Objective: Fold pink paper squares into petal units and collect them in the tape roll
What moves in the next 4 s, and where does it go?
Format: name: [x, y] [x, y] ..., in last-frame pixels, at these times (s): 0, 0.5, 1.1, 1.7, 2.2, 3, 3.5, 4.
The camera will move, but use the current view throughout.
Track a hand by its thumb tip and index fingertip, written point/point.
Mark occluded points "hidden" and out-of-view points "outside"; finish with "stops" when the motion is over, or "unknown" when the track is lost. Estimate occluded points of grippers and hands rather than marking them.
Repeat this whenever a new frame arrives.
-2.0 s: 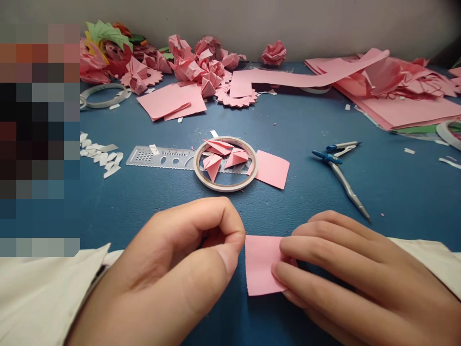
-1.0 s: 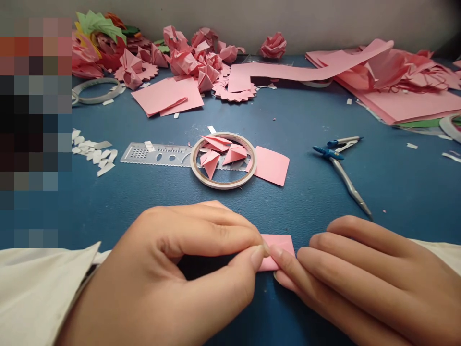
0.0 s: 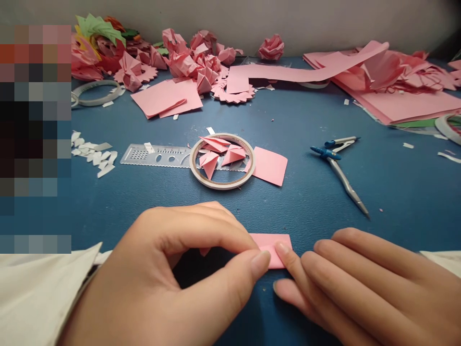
left hand: [253, 232]/[273, 284] [232, 237]/[258, 277] [298, 288]/[275, 260] [241, 265]/[258, 247] [242, 260]/[256, 242] [239, 270]/[251, 255] [218, 269]/[251, 259] [219, 261]/[252, 252]
right hand: [284, 260]/[279, 279] [289, 263]/[282, 282] [277, 253]/[284, 284] [284, 243]/[286, 275] [304, 258]/[278, 247] [287, 255]/[271, 250] unknown

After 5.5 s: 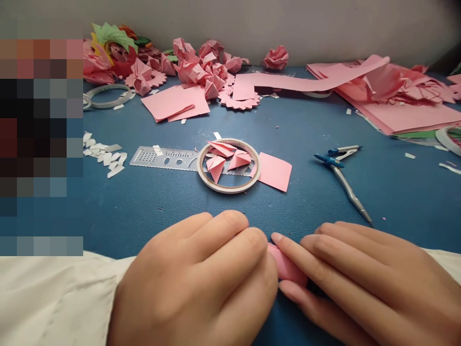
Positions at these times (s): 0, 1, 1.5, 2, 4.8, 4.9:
pink paper square: [285, 266] [289, 276] [281, 273] [273, 260] [268, 253] [271, 251]
left hand: [273, 259]/[256, 282] [274, 257]/[258, 277] [246, 278]/[246, 309] [291, 278]/[263, 266] [274, 310]/[288, 291] [272, 290]/[281, 273]
right hand: [271, 285]/[266, 247] [297, 298]/[274, 263] [293, 264]/[297, 300] [268, 302]/[279, 267] [302, 259]/[268, 246] [319, 253]/[271, 260]

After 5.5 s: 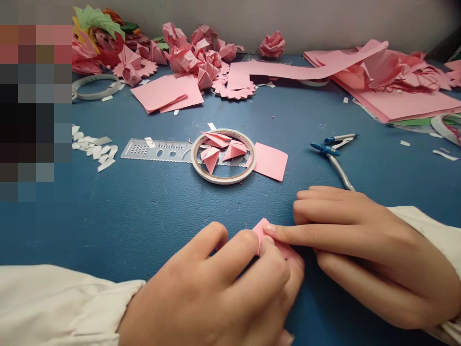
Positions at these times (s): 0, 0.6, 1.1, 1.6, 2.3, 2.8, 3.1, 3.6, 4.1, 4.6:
pink paper square: [272, 240] [266, 233] [266, 231] [269, 246] [278, 258] [273, 259] [274, 256] stops
left hand: [281, 297]/[284, 249] [299, 299]/[286, 255] [300, 291]/[296, 260] [287, 277]/[277, 251] unknown
right hand: [311, 232]/[267, 243] [301, 235]/[273, 251] [300, 234]/[294, 265] [289, 245]/[256, 219] [282, 270]/[282, 284] [306, 248]/[283, 254] [298, 231]/[273, 220] [301, 240]/[272, 224] [296, 242]/[266, 228] [303, 236]/[266, 224]

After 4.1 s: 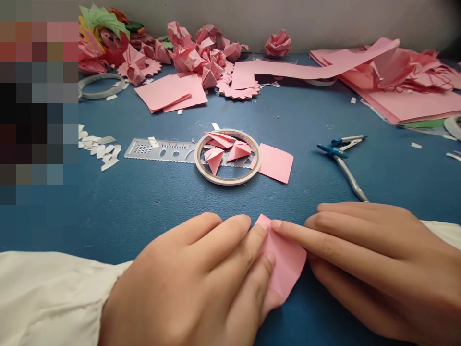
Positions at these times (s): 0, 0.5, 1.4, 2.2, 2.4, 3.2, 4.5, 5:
left hand: [290, 323]/[272, 265] [274, 272]/[260, 259] [250, 255]/[262, 255] [291, 275]/[265, 268] [295, 297]/[267, 270] [304, 293]/[258, 281] [298, 300]/[260, 283] [304, 334]/[273, 269]
right hand: [304, 247]/[271, 232] [310, 240]/[272, 228] [311, 253]/[264, 232] [302, 272]/[260, 249] [298, 259]/[263, 239] [309, 235]/[264, 218] [313, 256]/[267, 231] [300, 260]/[263, 237]

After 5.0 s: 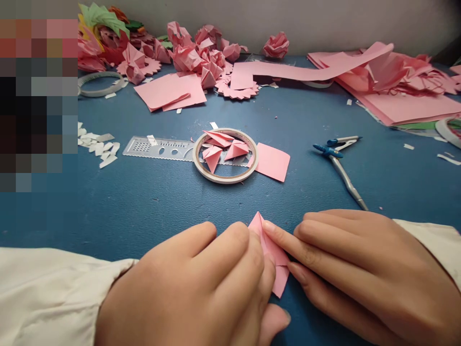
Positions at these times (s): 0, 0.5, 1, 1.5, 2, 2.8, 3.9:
left hand: [298, 328]/[269, 265] [299, 330]/[270, 267] [299, 327]/[270, 267] [280, 281]/[263, 271] [273, 264]/[261, 263] [293, 309]/[275, 256] [272, 253]/[261, 255]
right hand: [294, 256]/[259, 234] [295, 258]/[259, 235] [293, 253]/[247, 219] [319, 267]/[261, 226] [325, 283]/[264, 249] [340, 294]/[324, 308] [289, 244]/[261, 232]

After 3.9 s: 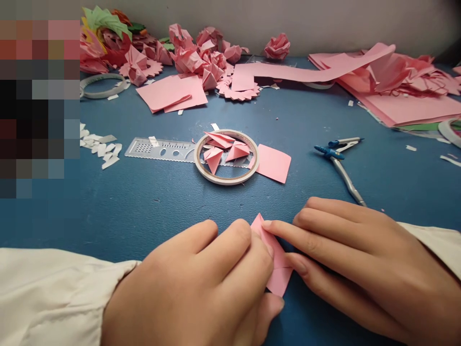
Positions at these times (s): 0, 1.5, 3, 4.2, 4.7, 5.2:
pink paper square: [277, 258] [277, 259] [276, 244] [275, 259] stops
left hand: [272, 254]/[261, 256] [272, 268]/[255, 274] [280, 293]/[288, 252] [278, 289]/[289, 245] [281, 289]/[293, 247] [271, 269]/[274, 253]
right hand: [290, 246]/[262, 234] [281, 263]/[304, 313] [292, 269]/[278, 292] [271, 321]/[282, 280] [269, 317]/[280, 279] [295, 274]/[282, 290]

